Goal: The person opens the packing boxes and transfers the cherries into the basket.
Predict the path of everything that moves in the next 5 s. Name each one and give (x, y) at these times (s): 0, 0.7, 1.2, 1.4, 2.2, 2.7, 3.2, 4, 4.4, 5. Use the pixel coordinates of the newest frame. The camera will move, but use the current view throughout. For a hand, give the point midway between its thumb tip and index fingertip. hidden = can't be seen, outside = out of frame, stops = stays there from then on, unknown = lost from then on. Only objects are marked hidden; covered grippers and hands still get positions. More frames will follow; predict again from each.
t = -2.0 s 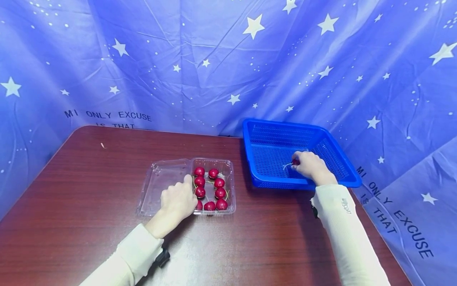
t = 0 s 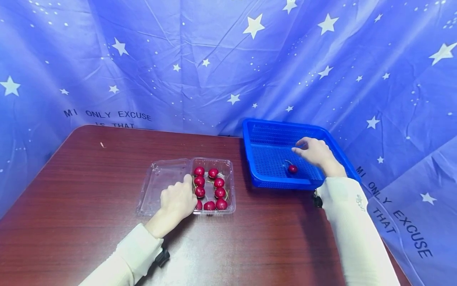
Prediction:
right hand: (301, 147) (293, 130) (275, 125) (261, 131) (227, 143) (213, 162) (206, 178) (207, 186) stops

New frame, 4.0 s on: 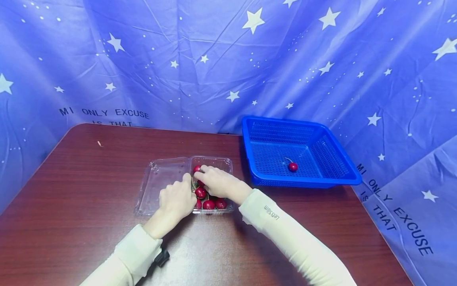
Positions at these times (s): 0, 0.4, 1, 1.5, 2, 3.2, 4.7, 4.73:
red cherry with stem: (199, 182) (199, 183) hidden hidden (204, 181) (216, 160) (257, 132) (258, 132)
red cherry with stem: (201, 192) (201, 192) (201, 192) (201, 192) (204, 191) (208, 181) stops
right hand: (207, 185) (207, 186) (207, 187) (207, 186) (211, 182) (219, 163) (258, 134) (259, 134)

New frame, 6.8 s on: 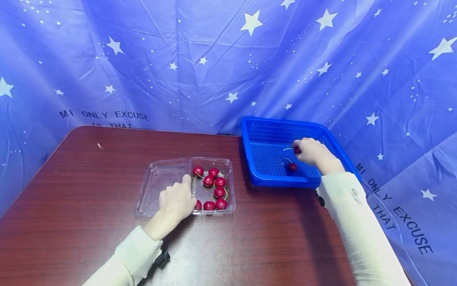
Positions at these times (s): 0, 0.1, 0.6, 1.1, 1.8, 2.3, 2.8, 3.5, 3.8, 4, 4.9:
red cherry with stem: (297, 149) (298, 152) (299, 161) (298, 164) (291, 165) stops
right hand: (301, 150) (302, 153) (305, 163) (303, 165) (303, 164) (303, 158) (296, 145) (284, 128) (273, 126) (264, 127) (216, 152)

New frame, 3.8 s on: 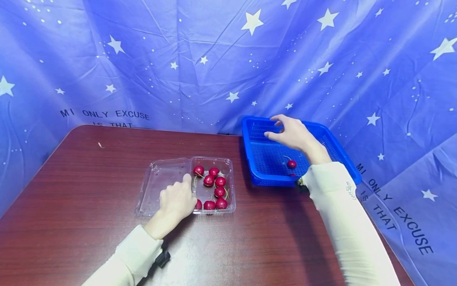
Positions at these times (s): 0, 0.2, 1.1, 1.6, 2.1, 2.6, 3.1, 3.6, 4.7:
right hand: (274, 126) (265, 127) (217, 151) (210, 167) (207, 180) (209, 187) (209, 190) (210, 189) (211, 186)

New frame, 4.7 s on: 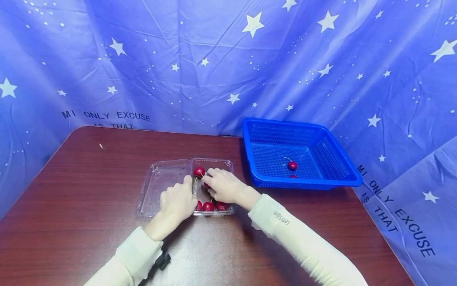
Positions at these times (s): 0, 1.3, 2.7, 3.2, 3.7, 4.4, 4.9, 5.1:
red cherry with stem: (207, 186) (221, 161) (257, 144) (273, 146) (286, 149) (290, 154) (291, 158) (290, 160)
right hand: (212, 188) (224, 164) (260, 146) (276, 148) (290, 150) (295, 157) (295, 161) (295, 163)

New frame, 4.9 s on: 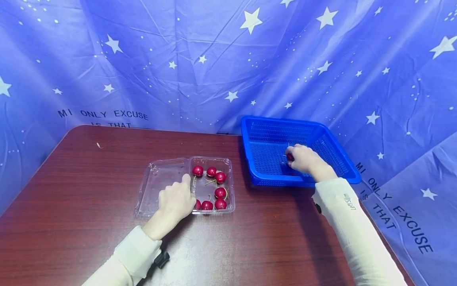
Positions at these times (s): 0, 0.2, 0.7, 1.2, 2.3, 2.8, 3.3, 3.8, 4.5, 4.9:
red cherry with stem: (290, 156) (289, 158) (288, 162) (282, 162) stops
right hand: (294, 159) (294, 161) (292, 164) (293, 162) (282, 145) (264, 136) (242, 139) (218, 151) (206, 165) (204, 171)

